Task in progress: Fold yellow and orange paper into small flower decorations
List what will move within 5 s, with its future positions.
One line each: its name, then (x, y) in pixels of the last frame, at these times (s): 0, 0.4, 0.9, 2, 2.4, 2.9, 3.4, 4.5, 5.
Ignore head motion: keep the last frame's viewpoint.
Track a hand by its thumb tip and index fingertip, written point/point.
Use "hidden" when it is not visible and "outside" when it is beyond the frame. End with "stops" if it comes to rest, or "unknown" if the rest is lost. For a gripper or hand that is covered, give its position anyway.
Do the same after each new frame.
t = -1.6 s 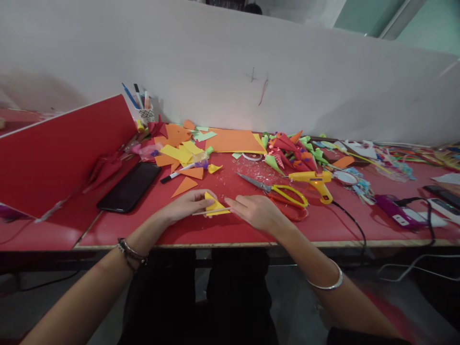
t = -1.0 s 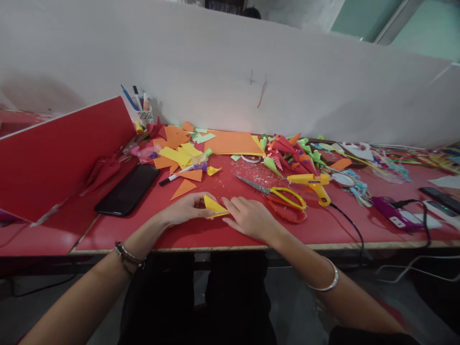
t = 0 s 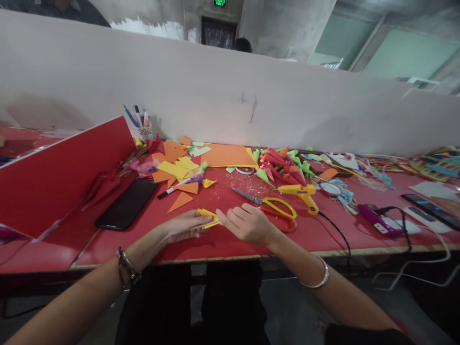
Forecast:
yellow fringed paper piece: (208, 218) (208, 213) (216, 223) (212, 223) (209, 207) (212, 214) (209, 207) hidden (213, 205)
left hand: (216, 219)/(214, 226) (214, 215)/(210, 227) (214, 222)/(212, 225) (213, 217)/(210, 222) (215, 203)/(206, 222) (216, 215)/(203, 220) (212, 199)/(200, 215) (212, 203)/(202, 208) (212, 202)/(201, 209)
right hand: (227, 221)/(218, 213) (222, 217)/(221, 214) (222, 218)/(227, 233) (220, 217)/(228, 230) (220, 210)/(222, 213) (216, 214)/(223, 226) (221, 205)/(223, 209) (214, 207)/(218, 218) (217, 208)/(223, 213)

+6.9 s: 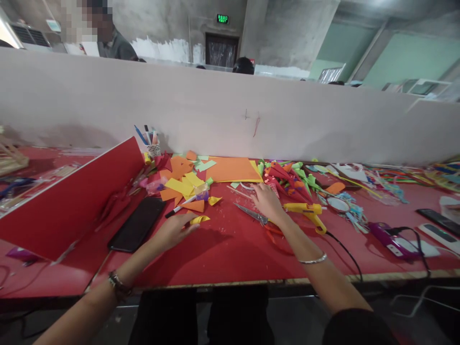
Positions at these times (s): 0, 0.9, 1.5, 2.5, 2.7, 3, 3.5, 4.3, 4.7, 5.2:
yellow fringed paper piece: (200, 219) (222, 208) (216, 202) (217, 207) (217, 208) (218, 208) (217, 208) (219, 201) stops
thin wooden stick: (239, 193) (251, 193) stops
left hand: (198, 224)/(197, 224) (219, 204)/(222, 213) (213, 199)/(220, 198) (215, 203)/(222, 199) (215, 203)/(223, 200) (216, 204)/(223, 200) (214, 205)/(223, 199) (212, 200)/(217, 204) (211, 199)/(216, 199) (213, 201)/(216, 194)
right hand: (252, 196)/(249, 193) (226, 200)/(223, 197) (223, 206)/(219, 207) (221, 212)/(218, 213) (220, 213)/(217, 214) (220, 214)/(218, 215) (220, 213)/(219, 212) (232, 200)/(229, 202) (230, 203)/(228, 204) (227, 204)/(224, 205)

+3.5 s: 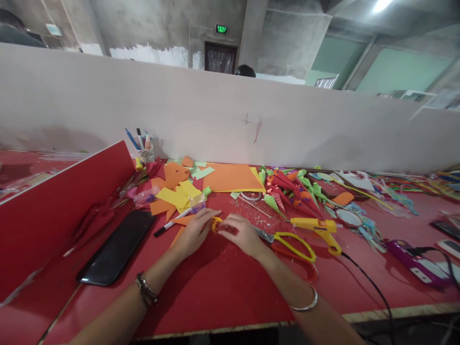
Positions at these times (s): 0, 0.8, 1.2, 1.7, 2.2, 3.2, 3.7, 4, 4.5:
yellow fringed paper piece: (216, 224) (218, 216) (218, 212) (215, 215) (213, 221) stops
yellow hot glue gun: (319, 228) (319, 228) (319, 228) (319, 228) (319, 228) (314, 224) (268, 187) (250, 201) (248, 206)
left hand: (212, 221)/(222, 214) (210, 215)/(216, 219) (209, 215)/(214, 213) (211, 217)/(215, 207) (213, 221)/(213, 230) (216, 219)/(216, 232) stops
right hand: (219, 231)/(218, 229) (233, 216)/(230, 218) (230, 219)/(228, 221) (227, 221)/(224, 222) (228, 224)/(226, 219) (319, 239)/(318, 236) (260, 203)/(270, 198) (242, 212)/(252, 211) (248, 214)/(252, 215)

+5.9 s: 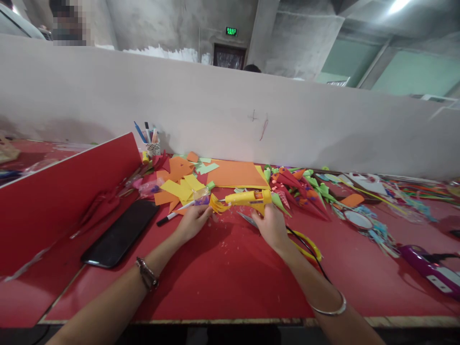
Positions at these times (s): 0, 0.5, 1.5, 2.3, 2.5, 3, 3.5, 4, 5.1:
yellow fringed paper piece: (217, 205) (216, 204) (210, 203) (201, 194) (200, 193) (196, 191) (198, 193) (219, 224) hidden
yellow fringed paper piece: hidden hidden (216, 208) (216, 208) (216, 208) (212, 209) (218, 214) (249, 212) (236, 221)
yellow hot glue gun: (251, 198) (251, 198) (259, 193) (255, 198) (254, 198) (258, 199) stops
left hand: (214, 208)/(216, 222) (212, 206)/(215, 220) (210, 204)/(211, 217) (202, 197)/(205, 205) (201, 195)/(205, 204) (197, 194)/(201, 203) (198, 195)/(203, 205) (216, 219)/(213, 227) (228, 232)/(230, 216)
right hand: (256, 210)/(255, 205) (257, 210)/(256, 206) (260, 204)/(264, 196) (260, 208)/(258, 202) (267, 198)/(270, 189) (217, 205)/(209, 204) (219, 209)/(217, 210) (250, 207)/(247, 209) (246, 229)/(241, 227)

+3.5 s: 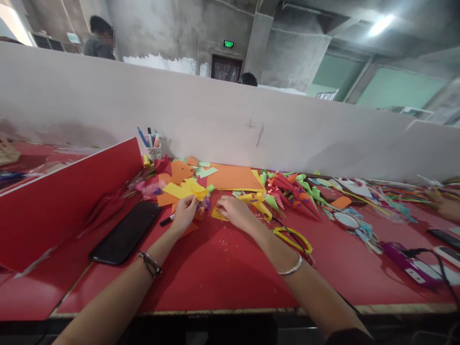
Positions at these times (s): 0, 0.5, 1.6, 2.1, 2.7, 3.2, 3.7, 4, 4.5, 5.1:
yellow fringed paper piece: (201, 194) (220, 223) hidden (225, 229) (225, 229) (225, 229) (223, 227) (222, 226) (221, 225) (217, 229)
yellow fringed paper piece: (218, 214) (247, 211) (237, 218) (235, 219) (225, 213) (228, 215) (229, 217) (234, 219) (243, 212) (233, 232)
left hand: (200, 196)/(205, 206) (217, 219)/(214, 226) (228, 229)/(230, 215) (227, 226)/(227, 213) (214, 214)/(218, 209) (214, 214)/(218, 209) (216, 217)/(221, 215) (221, 227)/(229, 224) (214, 220)/(219, 213) (216, 221)/(219, 223)
right hand: (219, 209)/(217, 211) (248, 207)/(245, 209) (245, 226)/(240, 224) (242, 229)/(237, 228) (237, 236)/(238, 225) (236, 225)/(236, 229) (238, 223)/(238, 222) (237, 223)/(237, 224) (246, 217)/(245, 214) (238, 228)/(235, 230)

